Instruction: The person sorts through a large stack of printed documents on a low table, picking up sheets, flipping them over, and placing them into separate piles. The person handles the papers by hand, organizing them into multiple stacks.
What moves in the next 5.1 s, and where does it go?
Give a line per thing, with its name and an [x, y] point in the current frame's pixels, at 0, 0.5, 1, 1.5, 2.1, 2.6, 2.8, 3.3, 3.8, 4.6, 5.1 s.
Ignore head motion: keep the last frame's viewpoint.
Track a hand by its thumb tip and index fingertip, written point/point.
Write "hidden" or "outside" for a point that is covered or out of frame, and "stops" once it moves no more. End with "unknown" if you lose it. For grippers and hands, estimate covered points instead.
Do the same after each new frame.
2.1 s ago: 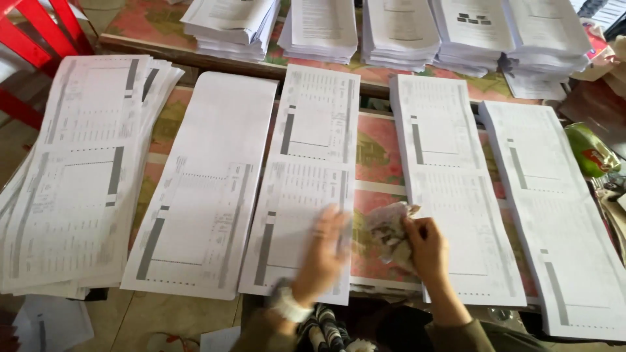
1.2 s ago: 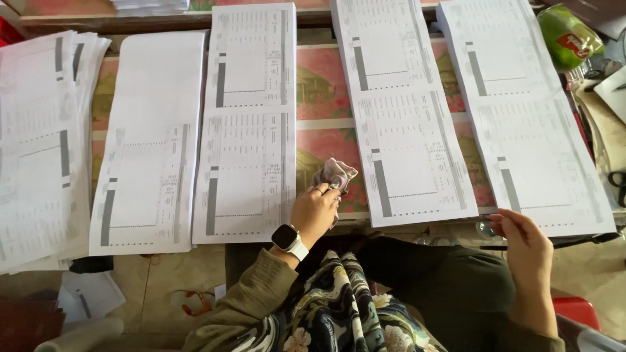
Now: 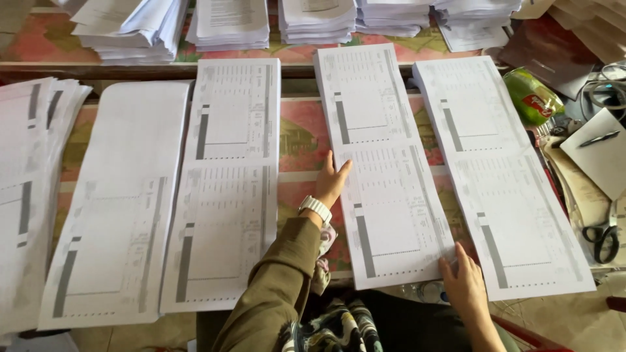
crumpled patterned cloth: [324, 256] [324, 256] [324, 256] [319, 248] [328, 241] [324, 243] [315, 234] [317, 250] stops
bunch of long printed forms: [499, 164] [499, 164] [499, 164] [499, 164] [499, 164] [499, 164] [499, 164] [496, 174] [507, 176] [457, 166] [410, 177]
left hand: [349, 161]/[329, 151] [343, 153]/[336, 149] [363, 182]/[342, 166] [316, 254]/[318, 229] [316, 247]/[318, 227] [316, 252]/[325, 244] [346, 248]/[353, 240] [389, 294]/[396, 270] [383, 289]/[381, 289] [378, 293]/[378, 290] [363, 295]/[370, 294]
right hand: [442, 260]/[459, 244] [443, 262]/[459, 251] [452, 263]/[459, 251] [449, 270]/[455, 254] [328, 255]/[333, 227] [469, 292]/[465, 264] [538, 333]/[535, 289] [530, 322]/[529, 301] [536, 245]/[536, 241] [417, 270]/[414, 266] [385, 305]/[376, 288]

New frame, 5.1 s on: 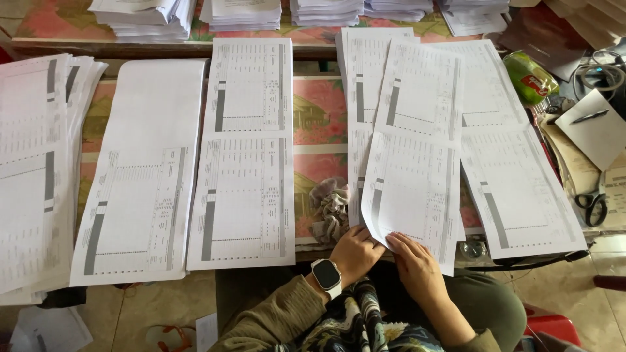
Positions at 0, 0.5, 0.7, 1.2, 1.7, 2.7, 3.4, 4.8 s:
bunch of long printed forms: [416, 145] [417, 146] [417, 145] [415, 140] [410, 140] [425, 84] [220, 147] [216, 155]
left hand: [376, 244]/[382, 243] [375, 245]/[383, 242] [374, 246]/[382, 243] [377, 243]/[383, 239] [371, 245]/[376, 245] [243, 270]/[236, 232] [230, 262]/[230, 264] [232, 270]/[232, 269]
right hand: [396, 253]/[388, 238] [402, 253]/[391, 235] [401, 253]/[391, 234] [413, 240]/[403, 224] [408, 251]/[392, 232] [479, 125]/[480, 137] [255, 244]/[240, 235] [257, 248]/[248, 241]

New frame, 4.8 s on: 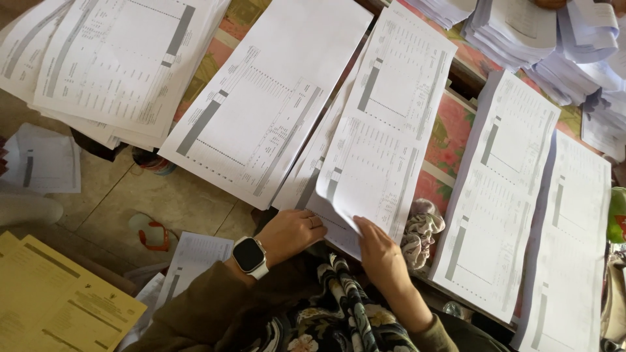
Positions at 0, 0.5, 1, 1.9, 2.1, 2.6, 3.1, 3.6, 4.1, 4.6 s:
bunch of long printed forms: [387, 129] [383, 132] outside [327, 70] [299, 173] [465, 9] [342, 144] [370, 137] [392, 183] [486, 186]
half-blank printed sheet: [269, 93] [269, 93] [269, 93] [276, 134] [285, 76] [293, 118] [306, 70] [314, 64] hidden hidden
left hand: [316, 234]/[319, 234] [306, 187]/[307, 183] [225, 195]/[234, 159] [273, 204]/[277, 192] [269, 225]/[276, 206] [293, 234]/[296, 234] [311, 233]/[317, 237] [327, 197]/[332, 176] [385, 198]/[395, 183] [347, 96]/[334, 91]
right hand: [362, 233]/[357, 222] [409, 226]/[411, 224] [548, 32]/[564, 9] [428, 116]/[390, 96] [346, 217]/[323, 213] outside/[618, 7] [326, 221]/[316, 210] [449, 238]/[439, 212] [510, 255]/[505, 250] [611, 264]/[617, 254]

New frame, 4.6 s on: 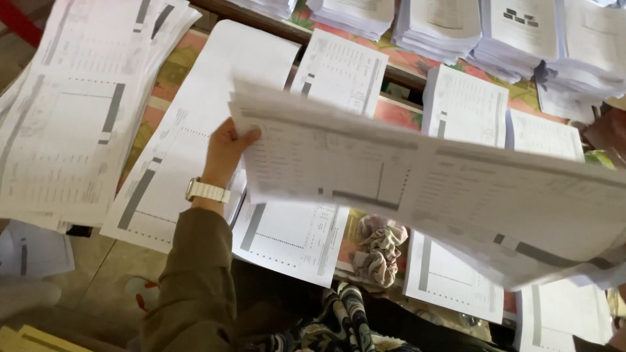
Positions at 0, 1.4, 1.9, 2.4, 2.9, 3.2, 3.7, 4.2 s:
crumpled patterned cloth: [379, 250] [379, 250] [379, 250] [379, 250] [383, 235] [370, 231] [381, 192] [381, 192]
bunch of long printed forms: [421, 186] [331, 191] [58, 56] [41, 80] [105, 72] stops
long printed form sheet: [548, 137] [548, 137] [548, 137] [548, 137] [548, 137] [548, 137] [607, 240] outside
left hand: [258, 133]/[248, 131] [158, 209]/[171, 210] outside outside [188, 159]/[193, 152] [373, 243]/[376, 203] [417, 263]/[435, 242] [438, 276]/[440, 276]
right hand: [576, 237]/[582, 225] [464, 184]/[465, 175] outside [318, 174]/[314, 170] [389, 225]/[389, 222] [394, 220]/[386, 214] outside/[546, 331] [537, 277]/[546, 266]

